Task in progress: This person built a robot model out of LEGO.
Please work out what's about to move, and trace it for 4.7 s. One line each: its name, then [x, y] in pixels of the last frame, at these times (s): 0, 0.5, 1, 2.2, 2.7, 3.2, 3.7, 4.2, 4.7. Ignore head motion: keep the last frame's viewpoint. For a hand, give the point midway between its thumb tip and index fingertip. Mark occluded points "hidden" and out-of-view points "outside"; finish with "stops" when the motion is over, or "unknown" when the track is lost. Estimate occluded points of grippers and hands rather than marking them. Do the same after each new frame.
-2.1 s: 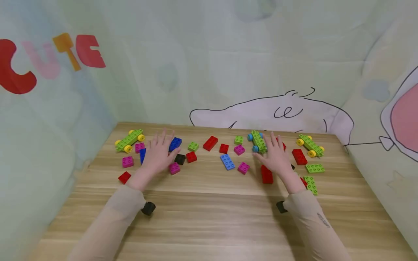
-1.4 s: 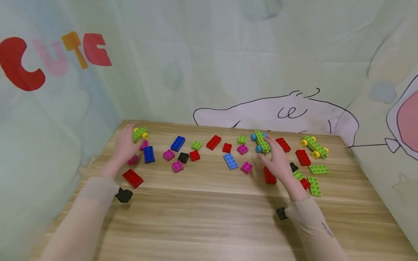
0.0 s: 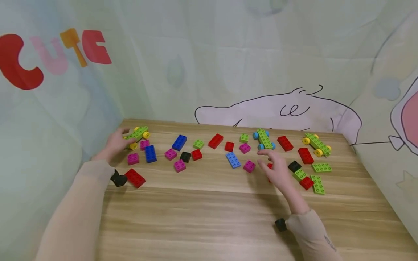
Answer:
green toy car base with yellow wheels: [135, 136] [136, 135] [134, 133] [192, 150] [208, 170] [212, 181] [212, 184] stops
left hand: [127, 133] [129, 135] [127, 132] [184, 150] [200, 171] [205, 183] [206, 186] [205, 181] [199, 177]
right hand: [249, 156] [248, 158] [249, 159] [241, 158] [227, 164] [218, 176] [216, 179] [216, 180] [219, 182]

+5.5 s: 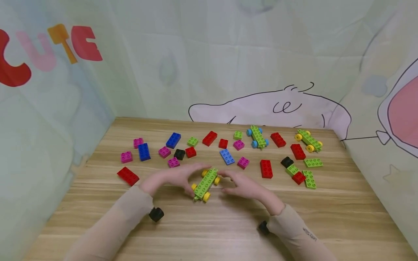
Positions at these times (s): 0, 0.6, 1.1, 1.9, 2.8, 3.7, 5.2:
magenta square brick: [243, 162] [243, 162] [243, 162] [243, 162] [243, 162] [242, 160] [208, 170]
right hand: [211, 180] [208, 181] [206, 182] [211, 176] [236, 159] [233, 159] [200, 169]

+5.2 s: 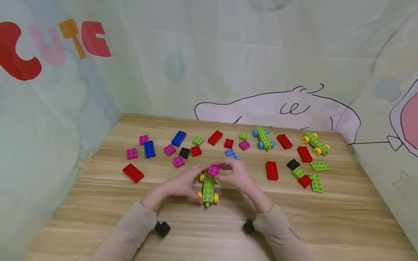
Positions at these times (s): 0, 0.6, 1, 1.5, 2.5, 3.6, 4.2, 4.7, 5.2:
magenta square brick: [214, 170] [211, 176] stops
right hand: [206, 169] [203, 174] stops

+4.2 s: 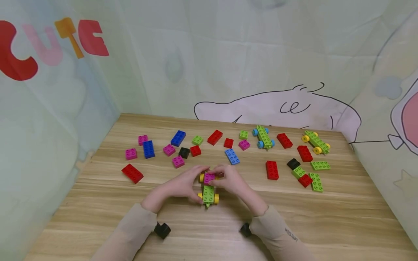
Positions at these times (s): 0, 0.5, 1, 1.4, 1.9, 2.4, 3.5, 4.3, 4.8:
right hand: [201, 177] [201, 177] [201, 177] [201, 176] [203, 175] [218, 170] [297, 166] [303, 180] [304, 182]

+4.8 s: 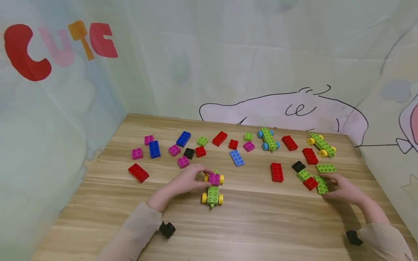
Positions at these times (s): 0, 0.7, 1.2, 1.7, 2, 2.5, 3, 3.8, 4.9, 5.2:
lime green flat rectangular brick: [321, 185] [324, 165] [285, 151] [244, 157] [231, 161] [218, 176] [216, 180] stops
right hand: [309, 185] [313, 165] [275, 152] [235, 156] [222, 162] [208, 175] [206, 179] stops

